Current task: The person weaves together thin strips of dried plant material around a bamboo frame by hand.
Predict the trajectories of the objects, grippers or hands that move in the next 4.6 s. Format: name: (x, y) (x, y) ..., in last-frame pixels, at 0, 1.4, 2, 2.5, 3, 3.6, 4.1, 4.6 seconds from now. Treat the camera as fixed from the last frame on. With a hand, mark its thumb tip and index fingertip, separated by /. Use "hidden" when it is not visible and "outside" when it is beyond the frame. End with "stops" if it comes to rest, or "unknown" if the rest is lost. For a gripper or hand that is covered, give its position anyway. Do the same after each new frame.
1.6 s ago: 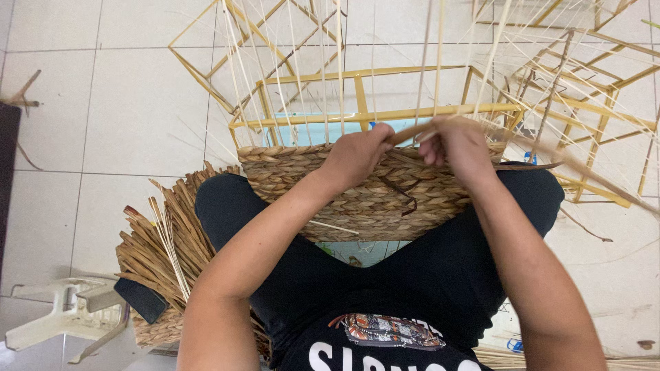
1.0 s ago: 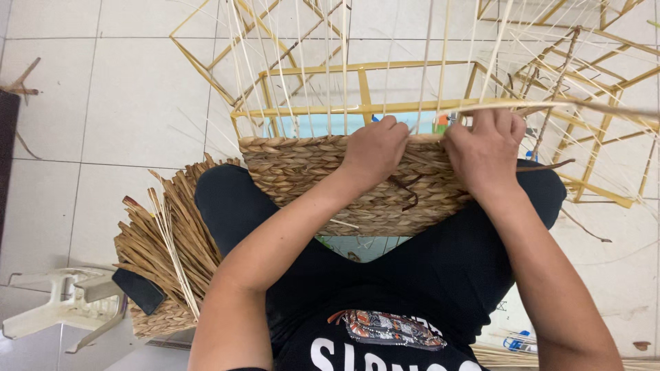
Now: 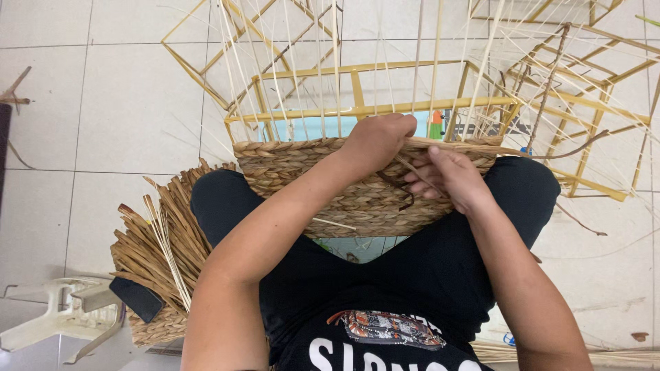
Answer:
woven basket on yellow frame: (366, 183) (365, 178) (381, 171) (367, 171) stops
long tan dried strip: (464, 147) (422, 159) (459, 191) (441, 191) stops
flat brown dried strip: hidden hidden hidden hidden hidden (131, 172) (279, 184) (418, 172)
left hand: (404, 131)/(404, 134) (408, 139)/(407, 139) (432, 131)/(431, 128) (219, 159)/(220, 143) (208, 241)/(199, 241) (181, 195)/(178, 203) (350, 190)/(347, 181) (340, 148)/(340, 142)
right hand: (433, 151)/(418, 165) (441, 145)/(445, 131) (499, 257)/(499, 210) (515, 224)/(532, 188) (469, 227)/(475, 198) (386, 254)/(385, 230) (408, 249)/(418, 206) (507, 206)/(505, 196)

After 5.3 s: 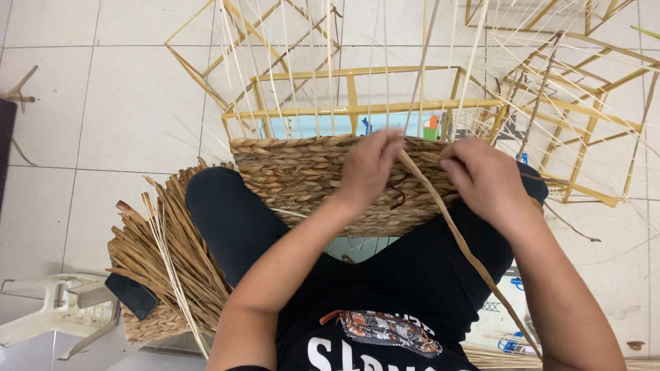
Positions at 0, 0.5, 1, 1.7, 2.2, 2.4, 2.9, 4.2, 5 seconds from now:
long tan dried strip: (459, 242) (458, 233) (467, 235) (469, 202) (517, 95) (469, 133) (467, 141) (461, 150) (459, 151)
flat brown dried strip: (433, 145) (511, 171) (511, 172) (529, 185) (490, 166) (461, 162) (445, 157) (461, 158) (472, 141)
left hand: (405, 145)/(406, 145) (399, 152)/(395, 148) (406, 121)/(409, 118) (415, 141)/(411, 136) (418, 123)/(416, 122) (412, 138)/(416, 135) (430, 132)/(429, 131) (440, 133)/(441, 130) (443, 134)/(447, 131)
right hand: (443, 163)/(444, 157) (409, 146)/(410, 138) (427, 148)/(429, 139) (422, 138)/(419, 132) (557, 107)/(563, 69) (473, 137)/(481, 119) (457, 164)/(467, 159) (486, 152)/(483, 142) (475, 155)/(485, 150)

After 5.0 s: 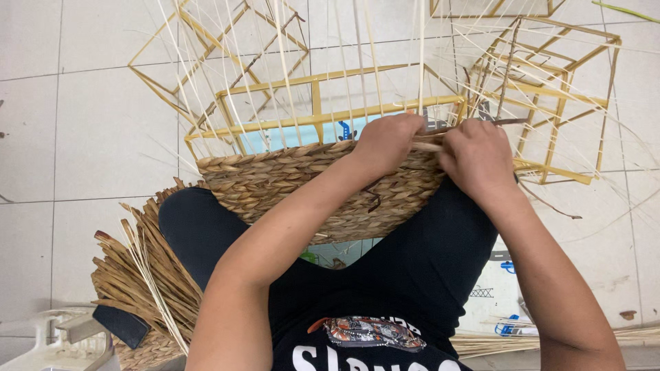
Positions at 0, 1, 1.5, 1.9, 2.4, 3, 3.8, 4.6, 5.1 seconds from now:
long tan dried strip: (428, 147) (464, 229) (467, 135) (444, 136) (447, 141) (477, 159) (466, 151) (463, 151) (565, 119)
flat brown dried strip: (438, 137) (474, 162) (452, 123) (444, 150) (442, 151) (467, 136) (499, 205) (456, 138) (465, 137)
left hand: (411, 132)/(414, 129) (415, 132)/(414, 130) (414, 123)/(411, 115) (415, 132)/(413, 131) (424, 134)/(429, 129) (431, 134)/(428, 127) (427, 126)/(425, 119) (440, 122)/(442, 111) (453, 129)/(444, 127)
right hand: (442, 151)/(451, 145) (480, 116)/(476, 111) (436, 148)/(427, 143) (460, 132)/(466, 117) (452, 161)/(459, 144) (484, 106)/(473, 104) (464, 156)/(450, 130) (468, 137)/(469, 134) (471, 120)/(478, 118)

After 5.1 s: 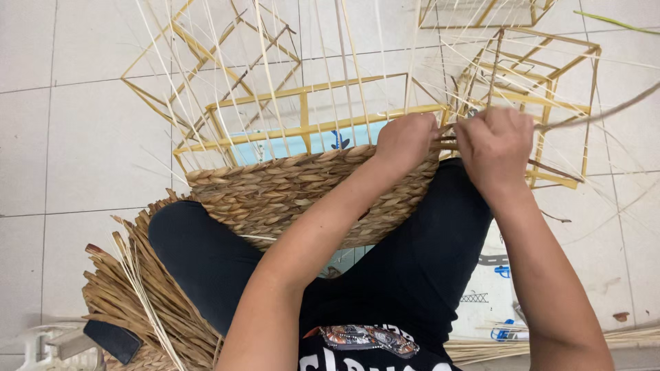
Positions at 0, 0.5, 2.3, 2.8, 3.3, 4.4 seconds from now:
long tan dried strip: (541, 127) (445, 145) hidden hidden hidden hidden
flat brown dried strip: (449, 144) (526, 153) hidden hidden hidden hidden
bunch of thin pale sticks: (141, 294) (141, 294) (141, 294) (143, 292) (153, 304) (163, 314)
left hand: (438, 137)/(429, 135) (432, 137)/(431, 134) (301, 170)/(301, 159) (163, 298)/(145, 306) (153, 292)/(156, 294) (158, 320)/(157, 319)
right hand: (454, 129)/(460, 127) (443, 124)/(444, 119) (485, 126)/(495, 130) (455, 136)/(457, 140) (291, 196)/(284, 191) (241, 71)/(239, 75)

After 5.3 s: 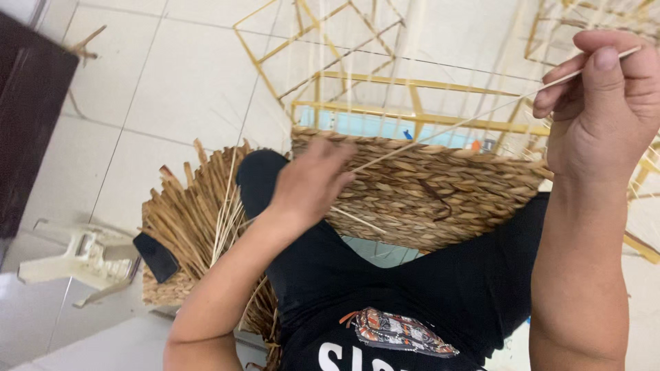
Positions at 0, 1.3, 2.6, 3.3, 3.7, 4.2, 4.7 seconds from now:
woven basket on yellow frame: (412, 185) (412, 185) (399, 175) (395, 169) (396, 168) (384, 170) (388, 174)
long tan dried strip: hidden hidden hidden (418, 237) (421, 237) (411, 242) (444, 244)
flat brown dried strip: hidden (623, 200) (623, 200) (642, 195) (597, 185) (610, 167) (589, 132)
single thin pale stick: (454, 126) outside (588, 91) (604, 97) (604, 97) (604, 97) hidden
left hand: (349, 176)/(350, 152) outside (558, 134)/(561, 131) (532, 160)/(531, 159) (531, 158)/(532, 158) (527, 162)/(528, 160) (550, 152)/(536, 146)
right hand: (608, 73)/(585, 70) outside (547, 188)/(540, 181) (547, 176)/(544, 171) (553, 176)/(553, 178) (540, 152)/(540, 156) (583, 139)/(544, 137)

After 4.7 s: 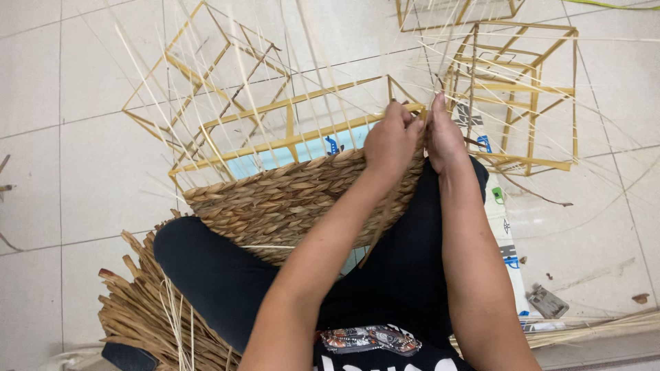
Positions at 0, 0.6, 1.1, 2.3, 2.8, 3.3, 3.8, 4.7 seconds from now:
woven basket on yellow frame: (301, 194) (292, 198) (291, 202) (290, 201) (290, 203) (302, 196) (258, 231) (258, 231)
long tan dried strip: (376, 235) (397, 232) (398, 232) (378, 246) (375, 232) (361, 229) (330, 249) (330, 249)
flat brown dried strip: (438, 93) (396, 86) (429, 98) (320, 128) (348, 132) (308, 175) (271, 214) (271, 214)
bunch of thin pale sticks: (177, 319) (177, 319) (177, 319) (177, 319) (177, 319) (177, 319) (177, 319) (115, 336)
left hand: (417, 122)/(406, 120) (422, 150)/(411, 141) (418, 154)/(402, 144) (391, 141)/(396, 128) (399, 150)/(400, 134) (367, 155)/(369, 162) (110, 311)/(112, 312) (153, 325)/(128, 335)
right hand: (444, 97)/(416, 107) (404, 128)/(410, 122) (383, 142)/(389, 119) (407, 129)/(410, 126) (405, 130)/(410, 126) (418, 117)/(418, 114) (390, 135)/(390, 133) (352, 139)/(349, 135)

